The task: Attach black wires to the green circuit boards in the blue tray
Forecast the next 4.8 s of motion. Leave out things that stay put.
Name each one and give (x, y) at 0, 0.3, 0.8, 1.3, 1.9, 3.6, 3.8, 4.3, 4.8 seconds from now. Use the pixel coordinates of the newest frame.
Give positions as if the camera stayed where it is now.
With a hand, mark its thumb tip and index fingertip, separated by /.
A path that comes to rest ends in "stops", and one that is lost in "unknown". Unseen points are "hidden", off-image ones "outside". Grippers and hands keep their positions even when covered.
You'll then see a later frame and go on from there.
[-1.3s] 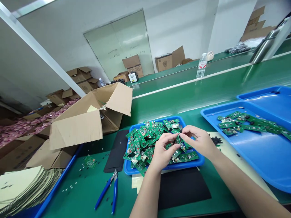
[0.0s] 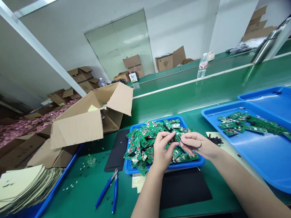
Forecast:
small green circuit board: (177, 139) (178, 139) (177, 138) (176, 138) (190, 135) hidden hidden hidden hidden
thin black wire strip: (192, 146) (191, 146) (181, 120) (180, 127) (188, 118) (176, 126) (174, 128) (177, 124) (183, 118)
left hand: (178, 143)/(177, 132) (180, 144)/(182, 134) (176, 138)/(178, 132) (179, 139)/(182, 139) (173, 136)/(178, 133) (182, 157)/(179, 150) (180, 154)/(176, 148) (165, 141)/(177, 145) (173, 145)/(177, 138)
right hand: (180, 140)/(184, 147) (180, 141)/(184, 146) (183, 133)/(183, 121) (178, 135)/(177, 126) (194, 126)/(191, 117) (179, 143)/(180, 126) (178, 143)/(179, 127) (180, 142)/(179, 123) (182, 136)/(186, 119)

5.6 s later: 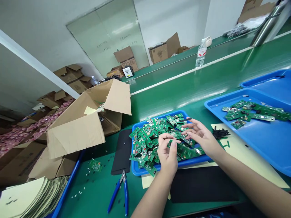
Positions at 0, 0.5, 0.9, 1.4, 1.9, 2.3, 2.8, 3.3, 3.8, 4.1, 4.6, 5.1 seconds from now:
small green circuit board: (174, 141) (164, 141) (174, 146) (170, 145) (177, 142) (182, 150) (181, 146) (181, 145) (181, 145) (181, 144) (181, 144) (186, 145)
thin black wire strip: (186, 120) (185, 136) (185, 140) (184, 140) (183, 136) (192, 134) (183, 138) (182, 139) (181, 140) (181, 140) (181, 140) (185, 140)
left hand: (175, 141)/(179, 142) (176, 138)/(174, 137) (185, 142)/(184, 149) (181, 141)/(180, 149) (182, 140)/(183, 140) (181, 139)/(183, 138) (181, 141)/(185, 136) (182, 142)/(186, 137) (182, 142)/(187, 138) (181, 141)/(187, 139) (178, 137)/(186, 141) (184, 139)/(193, 148)
right hand: (187, 132)/(187, 121) (189, 136)/(186, 136) (188, 140)/(181, 140) (184, 140)/(179, 129) (185, 137)/(183, 138) (192, 133)/(191, 135) (187, 143)/(187, 146) (186, 142)/(187, 146) (186, 142)/(186, 146) (185, 142)/(185, 146) (184, 140)/(182, 131) (188, 137)/(185, 139)

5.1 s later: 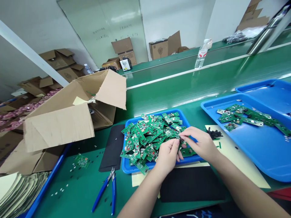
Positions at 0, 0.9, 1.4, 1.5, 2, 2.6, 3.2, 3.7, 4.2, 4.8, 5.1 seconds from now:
small green circuit board: (181, 144) (181, 141) (180, 140) (182, 142) (180, 140) (178, 138) (178, 137) (182, 141) (181, 146) (185, 139) (184, 140)
thin black wire strip: (180, 139) (182, 138) (184, 142) (188, 144) (182, 140) (179, 138) (179, 138) hidden hidden hidden hidden
left hand: (179, 139)/(187, 148) (182, 145)/(183, 133) (180, 146)/(180, 136) (178, 146)/(180, 137) (180, 144)/(179, 133) (181, 145)/(176, 133) (181, 143)/(177, 133) (182, 144)/(183, 134) (180, 141)/(184, 136) (185, 146)/(185, 136) (183, 144)/(183, 135)
right hand: (183, 137)/(180, 138) (185, 137)/(185, 140) (202, 137)/(188, 139) (200, 133)/(189, 145) (185, 144)/(189, 150) (184, 140)/(182, 139) (182, 140)/(183, 144) (188, 134)/(187, 128) (187, 135)/(183, 135) (186, 134)/(187, 136) (185, 137)/(186, 141)

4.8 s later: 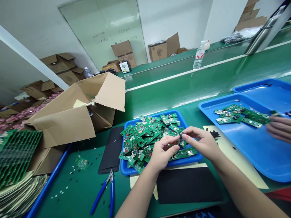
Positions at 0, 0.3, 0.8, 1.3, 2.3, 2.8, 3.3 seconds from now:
small green circuit board: (181, 140) (180, 141) (178, 139) (179, 141) (177, 139) (219, 126) hidden
left hand: (181, 147)/(181, 138) (179, 145)/(180, 136) (177, 146)/(176, 134) (180, 148)/(179, 136) (178, 143)/(179, 138) (180, 165)/(178, 159) (168, 184)/(161, 183)
right hand: (182, 136)/(183, 137) (181, 138)/(183, 142) (183, 139)/(184, 145) (180, 143)/(183, 147) (180, 140)/(176, 135) (219, 119)/(216, 122) unknown

